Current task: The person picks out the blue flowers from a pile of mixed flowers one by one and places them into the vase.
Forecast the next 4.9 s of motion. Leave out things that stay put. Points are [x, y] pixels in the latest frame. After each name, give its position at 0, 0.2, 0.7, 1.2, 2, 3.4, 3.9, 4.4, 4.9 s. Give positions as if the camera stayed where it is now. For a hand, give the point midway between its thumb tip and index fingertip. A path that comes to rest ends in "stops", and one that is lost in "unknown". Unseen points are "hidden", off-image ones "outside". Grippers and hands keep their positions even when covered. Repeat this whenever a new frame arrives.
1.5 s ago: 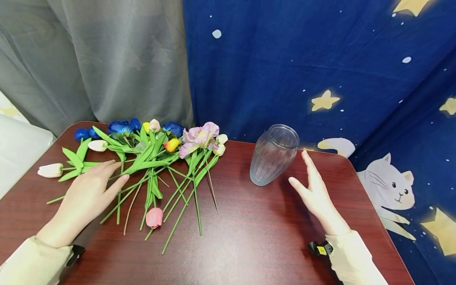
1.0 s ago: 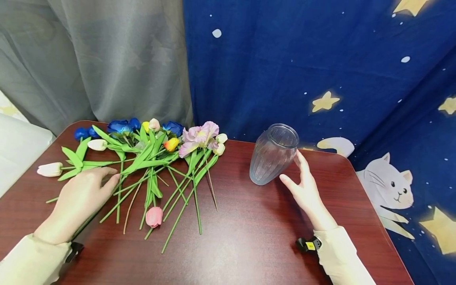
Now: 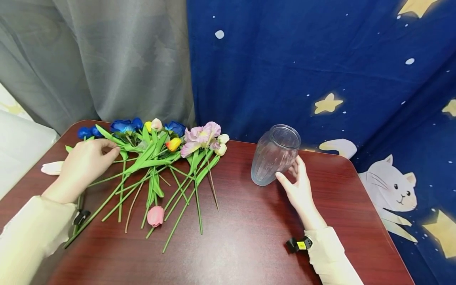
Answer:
blue rose: [122, 127] [122, 127] [122, 127] [122, 127] [122, 128] [119, 122] [115, 109] [113, 103] [109, 92]
left hand: [113, 148] [117, 142] [127, 135] [121, 145] [126, 145] [122, 142] [118, 130] [115, 123] [109, 110]

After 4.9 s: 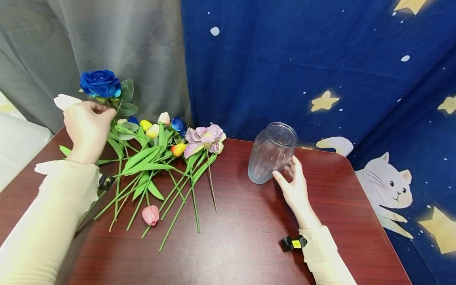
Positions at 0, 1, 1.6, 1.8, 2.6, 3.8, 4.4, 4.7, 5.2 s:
blue rose: [102, 89] hidden [86, 75] [93, 78] [134, 86] [190, 109] [201, 114] [205, 115] [215, 118]

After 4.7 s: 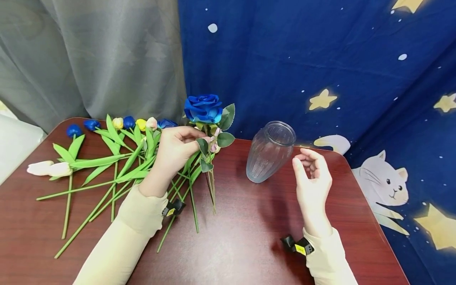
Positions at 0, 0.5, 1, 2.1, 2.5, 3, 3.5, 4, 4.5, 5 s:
blue rose: [204, 114] [214, 117] [227, 123] [240, 131] [255, 125] [303, 112] [363, 83] [420, 47] [407, 43] [343, 68]
left hand: [203, 140] [212, 144] [222, 150] [226, 155] [226, 153] [239, 156] [254, 152] [257, 150] [259, 149] unknown
right hand: [294, 154] [256, 160] [230, 172] [230, 177] [240, 171] [269, 160] [301, 139] [330, 112] [327, 98] [300, 110]

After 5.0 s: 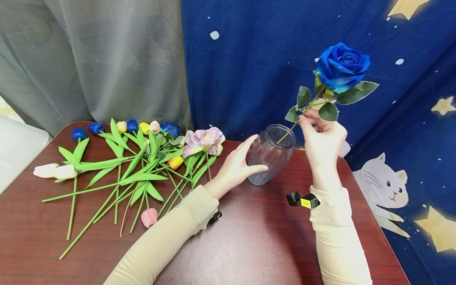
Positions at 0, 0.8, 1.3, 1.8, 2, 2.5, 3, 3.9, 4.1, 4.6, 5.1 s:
blue rose: [340, 73] [305, 95] [276, 119] stops
right hand: [299, 113] [282, 130] [283, 133] [292, 134] [295, 136] [289, 144] [284, 148] stops

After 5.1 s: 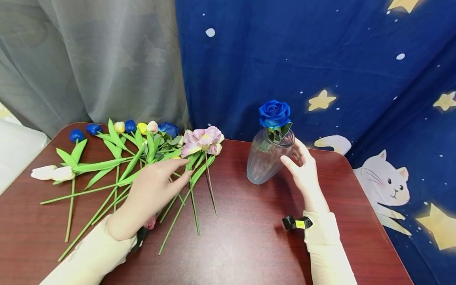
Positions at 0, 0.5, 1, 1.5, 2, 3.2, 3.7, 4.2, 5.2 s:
blue tulip: [74, 167] [74, 167] [74, 167] [74, 167] [74, 167] [74, 167] [73, 163] [72, 159] [58, 123]
left hand: [186, 168] [150, 168] [119, 168] [90, 185] [60, 202] unknown

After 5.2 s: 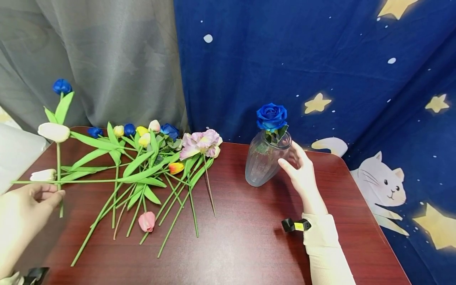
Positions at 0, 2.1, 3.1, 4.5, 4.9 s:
blue tulip: [58, 127] [3, 51] [105, 61] [183, 117] [190, 124]
left hand: [53, 192] [24, 118] [109, 137] [165, 176] [169, 181]
right hand: [281, 150] [281, 150] [281, 150] [281, 150] [291, 146]

